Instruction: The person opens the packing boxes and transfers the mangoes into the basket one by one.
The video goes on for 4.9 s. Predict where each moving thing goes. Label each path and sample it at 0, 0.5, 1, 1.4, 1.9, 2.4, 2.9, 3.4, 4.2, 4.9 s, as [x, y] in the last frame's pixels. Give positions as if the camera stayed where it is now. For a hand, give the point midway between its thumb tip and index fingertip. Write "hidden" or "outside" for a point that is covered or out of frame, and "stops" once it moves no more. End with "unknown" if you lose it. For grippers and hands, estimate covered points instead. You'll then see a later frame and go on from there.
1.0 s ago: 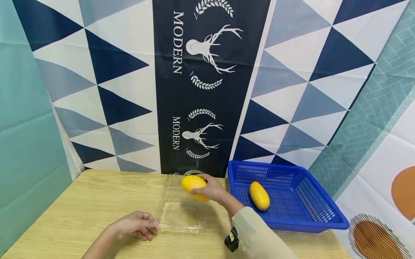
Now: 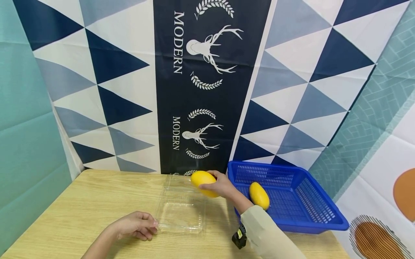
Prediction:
yellow mango: [206, 183] [210, 182] [216, 180] [220, 179] [226, 178] [234, 177] [253, 178] [269, 181] [282, 189] [285, 193]
left hand: [163, 226] [163, 226] [164, 226] [164, 225] [163, 220] [160, 211] [162, 212] stops
right hand: [210, 179] [214, 178] [221, 175] [224, 174] [231, 173] [241, 171] [259, 172] [275, 176] [289, 183] [291, 188]

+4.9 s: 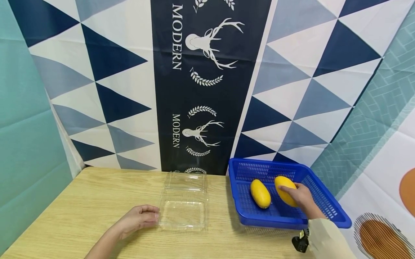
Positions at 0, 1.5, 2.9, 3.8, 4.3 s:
right hand: [293, 186] [292, 190] [290, 193] stops

